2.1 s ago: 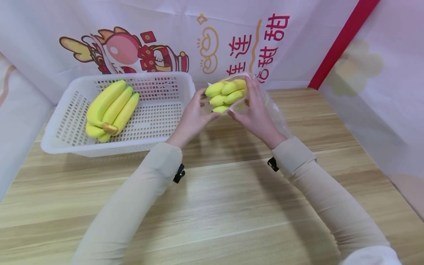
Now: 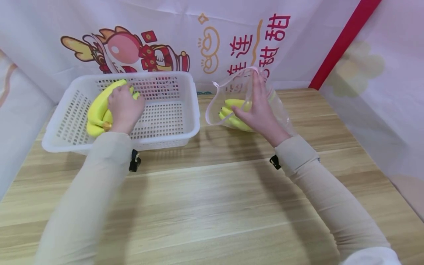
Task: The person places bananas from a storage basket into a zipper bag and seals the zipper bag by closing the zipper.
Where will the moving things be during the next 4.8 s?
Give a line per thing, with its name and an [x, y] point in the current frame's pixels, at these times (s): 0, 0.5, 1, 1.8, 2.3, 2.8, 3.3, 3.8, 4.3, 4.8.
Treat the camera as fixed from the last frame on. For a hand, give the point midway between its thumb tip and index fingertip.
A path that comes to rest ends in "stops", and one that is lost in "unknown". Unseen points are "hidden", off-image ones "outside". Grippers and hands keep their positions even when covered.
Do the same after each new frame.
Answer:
large banana bunch: [109, 108] [109, 108] [109, 108] [115, 108] [118, 108] [121, 109] [122, 108] [122, 103] [139, 90] [163, 86]
left hand: [132, 89] [91, 97] [92, 113] [90, 114] [96, 115] [101, 120] [104, 117] [104, 112] [121, 98] [144, 93]

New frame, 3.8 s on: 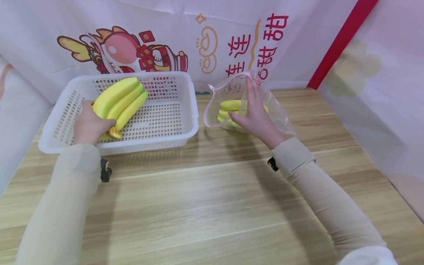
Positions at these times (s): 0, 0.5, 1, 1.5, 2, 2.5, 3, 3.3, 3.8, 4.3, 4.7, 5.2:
large banana bunch: [120, 104] [137, 91] [161, 86] [175, 85] [190, 88] [204, 91] [209, 91] [208, 90] [206, 88] [209, 91] [209, 93] [213, 93]
left hand: [101, 112] [119, 98] [141, 93] [154, 89] [167, 91] [180, 93] [183, 93] [181, 93] [181, 92] [188, 93] [191, 95] [198, 99]

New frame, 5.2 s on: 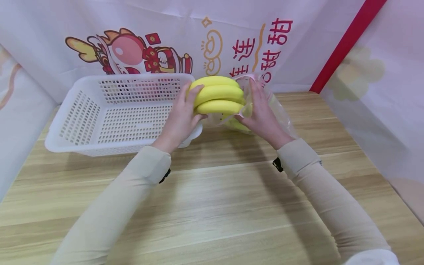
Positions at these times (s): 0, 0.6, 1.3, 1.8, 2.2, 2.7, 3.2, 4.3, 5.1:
small banana bunch: [237, 123] [237, 123] [237, 123] [237, 123] [237, 123] [237, 123] [237, 123] [251, 113] [249, 115]
large banana bunch: [217, 96] [219, 97] [226, 95] [228, 94] [231, 93] [231, 96] [236, 97] [250, 88] [258, 83]
clear zipper bag with pink seal: [252, 107] [253, 109] [255, 108] [255, 108] [255, 107] [254, 107] [254, 106] [251, 97] [259, 93]
left hand: [202, 101] [198, 98] [206, 97] [212, 97] [211, 94] [215, 101] [220, 106] [206, 101] [201, 92]
right hand: [238, 98] [236, 98] [240, 97] [239, 97] [240, 96] [237, 98] [238, 96] [254, 77] [282, 60]

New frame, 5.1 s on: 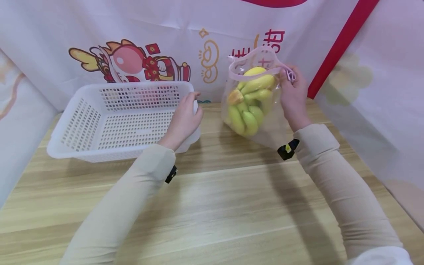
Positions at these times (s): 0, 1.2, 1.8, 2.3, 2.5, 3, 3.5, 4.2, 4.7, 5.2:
small banana bunch: [243, 120] [231, 139] [230, 137] [231, 137] [231, 137] [231, 137] [233, 137] [235, 137] [233, 136] [231, 136]
large banana bunch: [253, 90] [240, 104] [237, 100] [237, 99] [236, 101] [235, 108] [236, 107] [237, 106] [234, 104] [232, 103]
clear zipper bag with pink seal: [254, 99] [240, 113] [238, 110] [237, 110] [237, 111] [237, 111] [237, 114] [236, 116] stops
left hand: [198, 99] [212, 88] [203, 86] [205, 83] [206, 83] [206, 84] [208, 85] [211, 84] [207, 82] [214, 81]
right hand: [274, 68] [263, 75] [274, 66] [242, 50] [219, 63] [212, 82] [212, 85] [214, 83] [225, 83] [225, 84]

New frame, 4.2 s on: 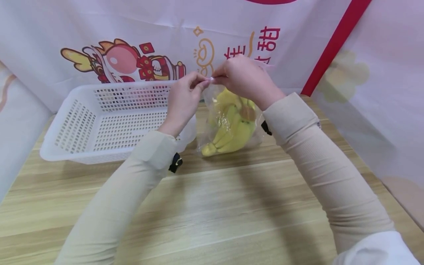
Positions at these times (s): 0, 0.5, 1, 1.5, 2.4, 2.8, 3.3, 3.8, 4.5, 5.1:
small banana bunch: [231, 135] [229, 135] [228, 135] [228, 134] [229, 132] [230, 132] [224, 136] stops
left hand: [206, 83] [202, 80] [209, 79] [212, 79] [218, 77] [213, 78] [211, 80] [210, 82] [208, 82] [206, 83]
right hand: [209, 82] [221, 82] [221, 82] [223, 84] [236, 83] [231, 84] [222, 86] [227, 86] [229, 88] [230, 89]

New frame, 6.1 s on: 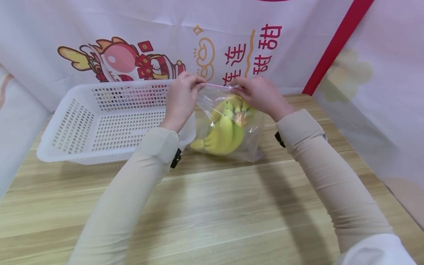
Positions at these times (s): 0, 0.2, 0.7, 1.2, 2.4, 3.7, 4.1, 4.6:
left hand: [202, 84] [202, 84] [201, 85] [201, 85] [201, 87] [197, 87] [196, 89] [193, 86]
right hand: [226, 91] [227, 89] [238, 89] [235, 90] [249, 92] [260, 91] [264, 89] [265, 89]

